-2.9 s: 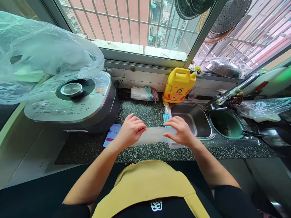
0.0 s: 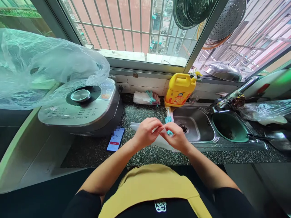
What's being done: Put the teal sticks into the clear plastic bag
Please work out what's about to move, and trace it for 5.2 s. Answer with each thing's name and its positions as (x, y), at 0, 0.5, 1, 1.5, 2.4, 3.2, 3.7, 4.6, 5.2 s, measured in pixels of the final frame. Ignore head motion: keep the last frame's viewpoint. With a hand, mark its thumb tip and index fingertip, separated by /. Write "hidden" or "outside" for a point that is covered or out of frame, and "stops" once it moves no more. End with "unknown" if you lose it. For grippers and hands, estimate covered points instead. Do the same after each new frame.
clear plastic bag: (157, 138) (155, 129) (153, 126) (153, 122) (156, 124) (152, 123) (154, 133) (150, 137) (152, 137)
left hand: (163, 126)/(162, 128) (143, 120)/(141, 123) (144, 119)/(142, 123) (140, 121)/(135, 110) (138, 123)/(137, 116) (141, 120)/(138, 112) (131, 135)/(128, 133) (147, 128)/(148, 131) (145, 127)/(144, 126)
right hand: (161, 133)/(161, 132) (167, 129)/(167, 126) (164, 129)/(166, 132) (167, 128)/(168, 131) (173, 128)/(174, 132) (167, 122)/(168, 124) (162, 129)/(164, 132) (157, 133)/(161, 135) (160, 130)/(163, 134)

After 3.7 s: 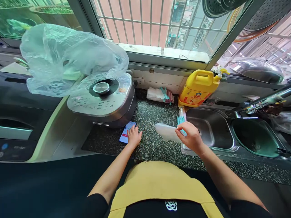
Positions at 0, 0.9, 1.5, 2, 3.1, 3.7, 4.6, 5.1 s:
clear plastic bag: (167, 132) (164, 136) (165, 136) (166, 140) (167, 134) (167, 139) (163, 137) (156, 138)
left hand: (141, 130)/(139, 127) (162, 127)/(161, 129) (160, 125)/(158, 124) (165, 125)/(162, 127) (164, 128)/(163, 119) (162, 133)/(167, 129) (160, 131)/(163, 131) (152, 132)/(156, 132)
right hand: (177, 129)/(178, 133) (171, 132)/(174, 135) (174, 130)/(176, 135) (171, 130)/(174, 135) (173, 121)/(173, 124) (178, 132)/(176, 132) (171, 132)/(167, 136) (177, 130)/(178, 129)

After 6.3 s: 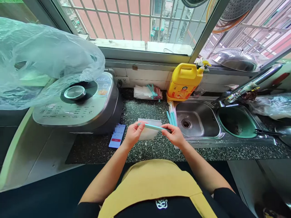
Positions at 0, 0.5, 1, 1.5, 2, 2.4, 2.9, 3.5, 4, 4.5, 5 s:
clear plastic bag: (149, 130) (149, 135) (153, 144) (148, 139) (148, 135) (152, 138) (154, 141) (151, 140) (150, 136) stops
teal sealing clip stick: (155, 127) (153, 128) (152, 132) (171, 129) (178, 124) (167, 128) (159, 127) (167, 130) (169, 134) stops
left hand: (145, 123)/(147, 127) (138, 124)/(146, 126) (138, 128)/(147, 133) (133, 125)/(141, 129) (142, 131)/(144, 131) (145, 133)/(146, 124) (153, 134)/(154, 136) (148, 131)/(148, 133) (147, 125)/(146, 128) (147, 124)/(145, 128) (145, 121)/(142, 128)
right hand: (160, 131)/(159, 129) (163, 131)/(160, 125) (163, 133)/(159, 129) (174, 127)/(170, 129) (176, 121)/(171, 121) (160, 128)/(160, 131) (153, 129)/(153, 131) (160, 131)/(163, 133) (161, 134)/(165, 138) (162, 132)/(166, 137) (164, 132)/(168, 137)

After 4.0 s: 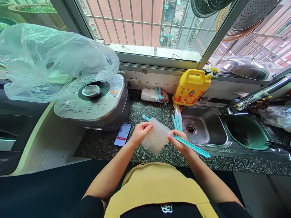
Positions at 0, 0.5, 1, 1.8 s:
teal sealing clip stick: (175, 136) (175, 137) (177, 135) (175, 130)
left hand: (154, 126)/(152, 129) (154, 125)/(152, 129) (152, 122)/(149, 129) (149, 122)/(146, 126)
right hand: (167, 136)/(170, 140) (168, 134)/(171, 139) (171, 134)/(173, 140) (175, 133)/(173, 129)

